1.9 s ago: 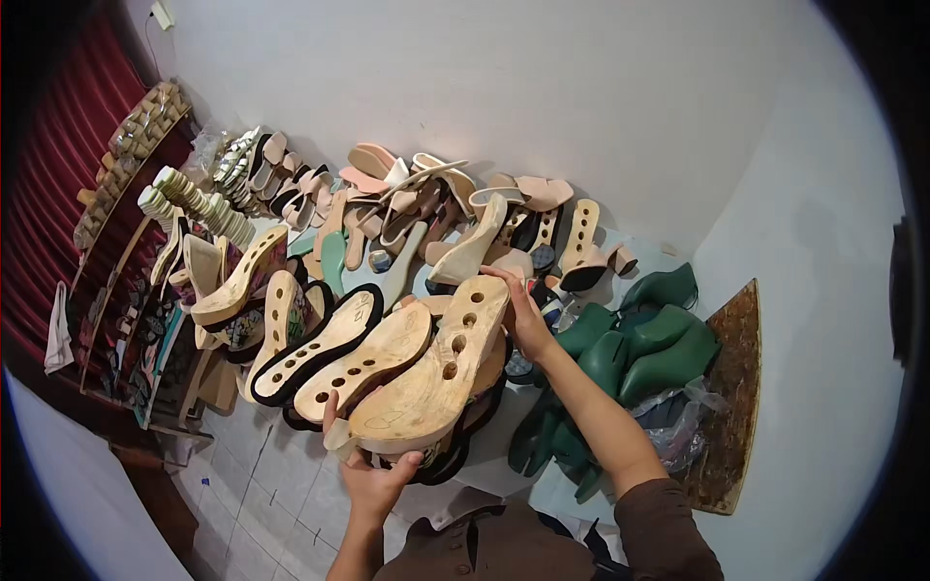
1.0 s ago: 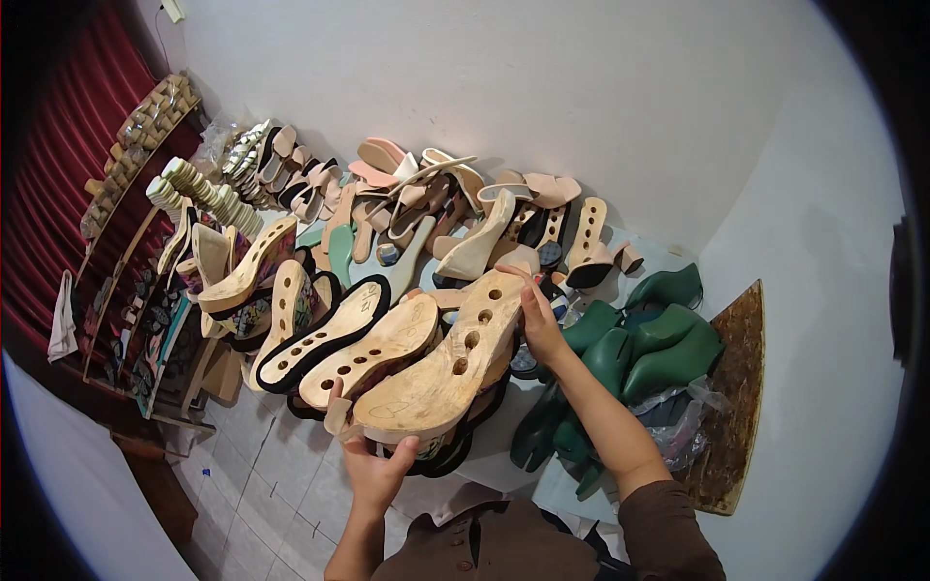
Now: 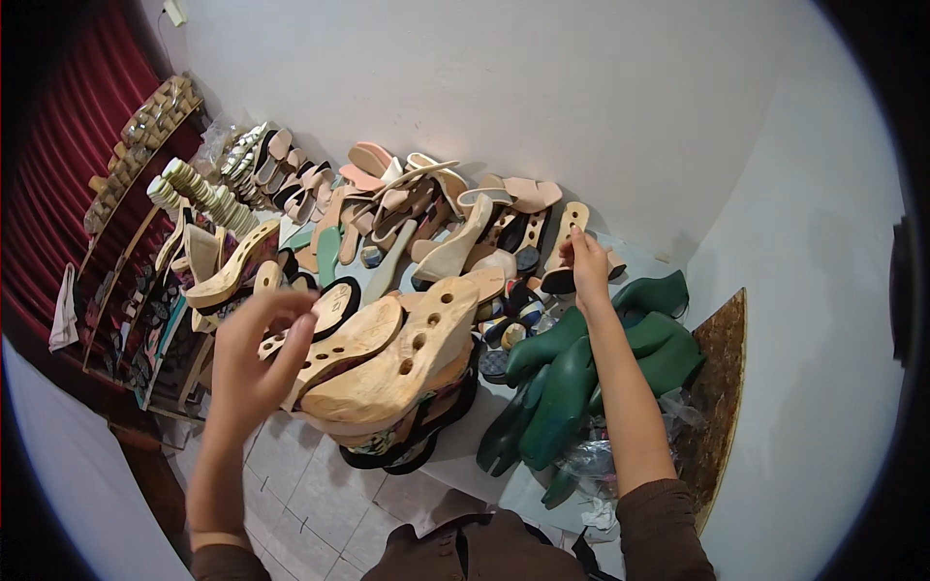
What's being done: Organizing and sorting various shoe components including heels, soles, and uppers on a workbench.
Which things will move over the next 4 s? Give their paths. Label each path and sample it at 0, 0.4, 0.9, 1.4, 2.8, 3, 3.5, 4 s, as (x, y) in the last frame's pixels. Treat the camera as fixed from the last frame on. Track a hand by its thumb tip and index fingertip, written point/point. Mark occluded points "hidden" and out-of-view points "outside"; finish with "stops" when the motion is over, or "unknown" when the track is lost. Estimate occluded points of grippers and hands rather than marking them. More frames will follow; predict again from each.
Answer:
flat tan sole with cream underside: (480, 283) (480, 283) (453, 285) (487, 312) stops
black-trimmed floral wedge sole: (533, 232) (533, 232) (533, 232) (533, 232) (538, 221) (496, 195) (370, 315) (371, 326)
left hand: (304, 321)/(307, 301) (425, 235)/(418, 229) (420, 257)/(409, 258) (403, 264)/(396, 262) (361, 263)/(355, 263) (325, 266)/(325, 257) (291, 393)/(285, 278) (317, 398)/(318, 347)
right hand: (576, 228)/(560, 241) (560, 249)/(557, 242) (463, 317)/(457, 279) (485, 280)/(489, 278) (546, 216)/(536, 210) (533, 221)/(505, 184) (450, 296)/(385, 259) (438, 311)/(378, 270)

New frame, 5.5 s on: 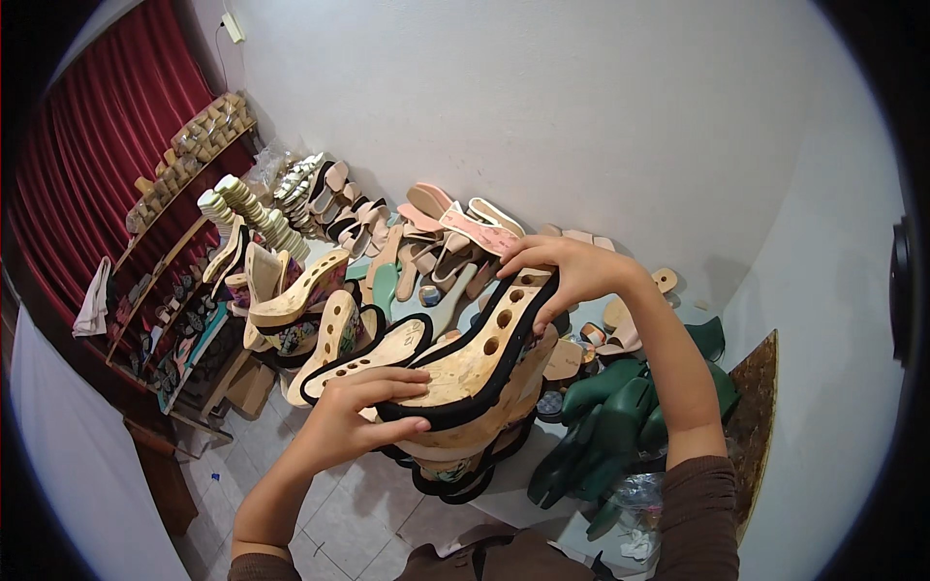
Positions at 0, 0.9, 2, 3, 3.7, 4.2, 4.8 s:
plain wooden wedge sole: (487, 414) (487, 414) (487, 414) (595, 303) (569, 310) stops
black-trimmed floral wedge sole: (477, 356) (490, 341) (618, 296) stops
wooden wedge sole with floral sides: (452, 465) (452, 465) (452, 465) (452, 465) (492, 404) (539, 375) (584, 299)
left hand: (423, 427)/(422, 391) (432, 425)/(427, 383) (433, 377)/(434, 362) (435, 439)/(421, 388) (476, 478)/(476, 441) (498, 471)/(471, 417) (494, 481)/(491, 438)
right hand: (539, 330)/(504, 275) (541, 315)/(525, 260) (622, 306)/(634, 291) (646, 305)/(646, 302) (525, 381)/(517, 375) (587, 340)/(580, 333) (634, 278)/(642, 275)

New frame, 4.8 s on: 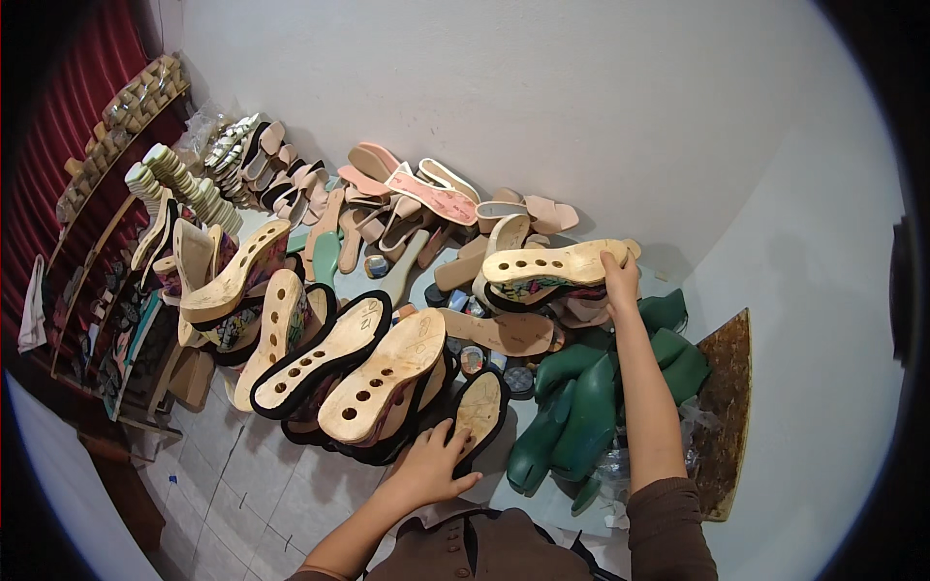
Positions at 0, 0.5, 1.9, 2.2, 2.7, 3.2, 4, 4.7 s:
wooden wedge sole with floral sides: (555, 270) (611, 252) (623, 291) stops
black-trimmed pink floral wedge sole: (474, 417) (460, 438) (472, 440) (515, 422) (592, 324) (611, 241) (635, 249) (644, 257)
black-trimmed multicolor floral wedge sole: hidden hidden hidden (455, 438) (462, 425) (497, 405) (565, 304) (557, 323)
left hand: (478, 472)/(467, 426) (488, 460)/(467, 417) (481, 430)/(473, 409) (510, 416)/(500, 380) (469, 452)/(465, 417) (503, 423)/(496, 394) (577, 319)/(558, 299) (545, 391)/(525, 359)
right hand: (605, 249)/(611, 245) (663, 257)/(672, 261) (494, 430)/(482, 428) (532, 411)/(516, 411) (598, 319)/(628, 275) (602, 268)/(602, 221) (632, 293)/(636, 244) (602, 366)/(617, 333)

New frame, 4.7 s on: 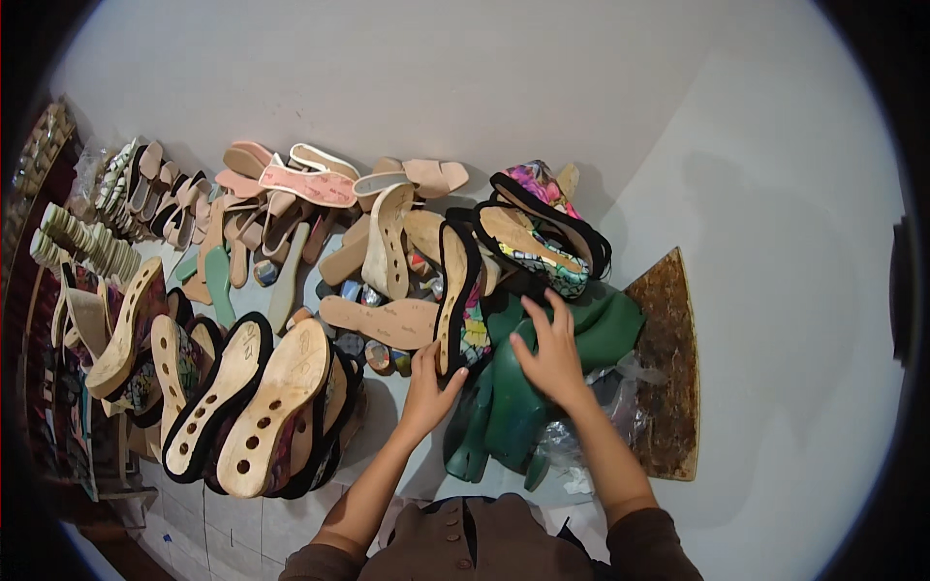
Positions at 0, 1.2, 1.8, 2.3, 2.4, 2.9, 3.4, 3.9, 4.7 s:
green shoe last: (516, 407) (513, 385) (490, 415) (482, 423) (484, 424) (494, 419) (610, 352) (606, 309) (605, 311)
dark green shoe last: (469, 428) (458, 430) (427, 445) (394, 446) (399, 447) (452, 440) (484, 406) (473, 415) (473, 415)
left hand: (463, 373)/(435, 342) (470, 425)/(448, 394) (440, 444)/(415, 415) (407, 439)/(386, 414) (414, 439)/(393, 414) (465, 438)/(444, 410) (498, 403)/(471, 381) (458, 405)/(438, 394) (462, 373)/(438, 349)
right hand: (519, 338)/(530, 299) (499, 414)/(539, 389) (482, 426)/(498, 396) (478, 437)/(472, 416) (480, 438)/(471, 416) (502, 425)/(498, 398) (623, 343)/(627, 308) (603, 305)/(615, 273) (455, 338)/(472, 299)

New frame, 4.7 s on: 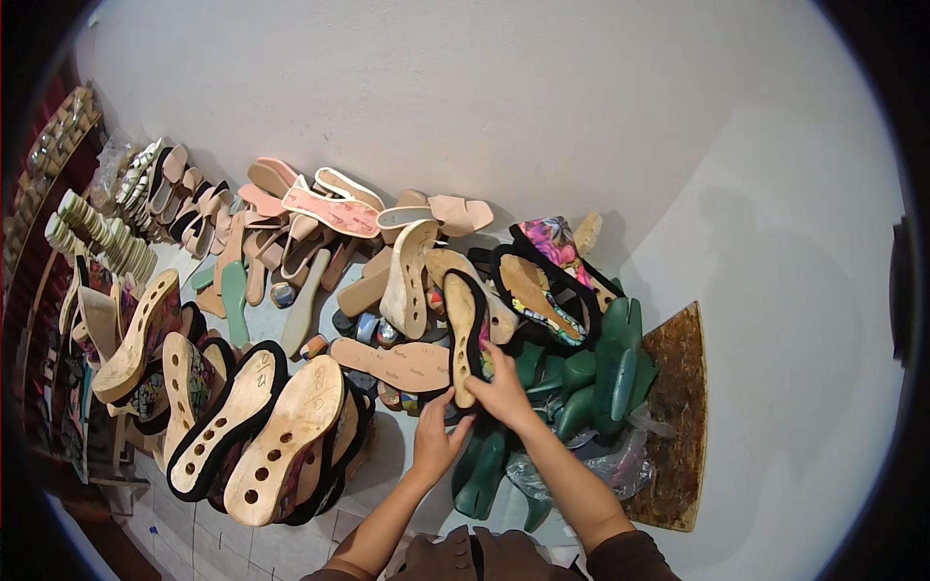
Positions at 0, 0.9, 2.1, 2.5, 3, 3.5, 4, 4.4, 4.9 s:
flat tan sole with cream underside: (394, 363) (383, 363) (417, 267) (406, 285) stops
black-trimmed multicolor floral wedge sole: (469, 337) (467, 255) stops
small patterned block heel: hidden hidden (413, 387) (421, 422) (408, 463) (407, 465) (404, 472) (397, 474) hidden
small blue and orange block heel: hidden hidden hidden (451, 359) (437, 460) (442, 476) (424, 474) (404, 478) (395, 477)
left hand: (469, 416)/(447, 390) (418, 396)/(393, 371) (424, 402)/(413, 373) (424, 440)/(410, 413) (409, 471)/(391, 451) (413, 481)/(394, 449) (412, 489)/(395, 457) stops
right hand: (465, 381)/(484, 342) (425, 387)/(418, 341) (456, 354)/(443, 331) (461, 371)/(455, 349) (436, 461)/(446, 438) (440, 466)/(434, 456) (434, 470)/(427, 454) (392, 490)/(411, 458) (382, 487)/(407, 456)

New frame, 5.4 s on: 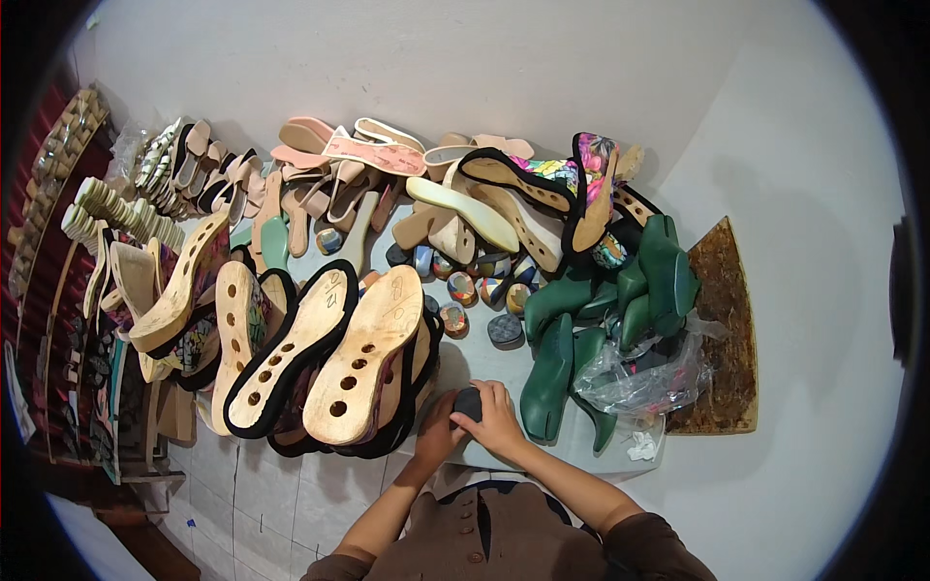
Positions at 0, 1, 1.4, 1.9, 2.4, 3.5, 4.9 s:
small blue and orange block heel: (468, 405) (470, 418) (464, 421) (469, 413) (469, 413) (469, 413) (464, 367)
patterned block heel with gray tip: (506, 331) (506, 331) (506, 331) (506, 331) (496, 329) (484, 384) (474, 327)
left hand: (466, 426)/(455, 394) (454, 435)/(450, 405) (441, 436)/(442, 405) (464, 437)/(461, 404) (469, 427)/(460, 403) (478, 417)/(464, 391) (473, 388)/(460, 352)
right hand: (452, 421)/(477, 383) (465, 437)/(477, 401) (459, 439)/(468, 402) (472, 421)/(472, 384) (493, 339)/(485, 328) (497, 382)/(472, 370) (467, 334)/(468, 312)

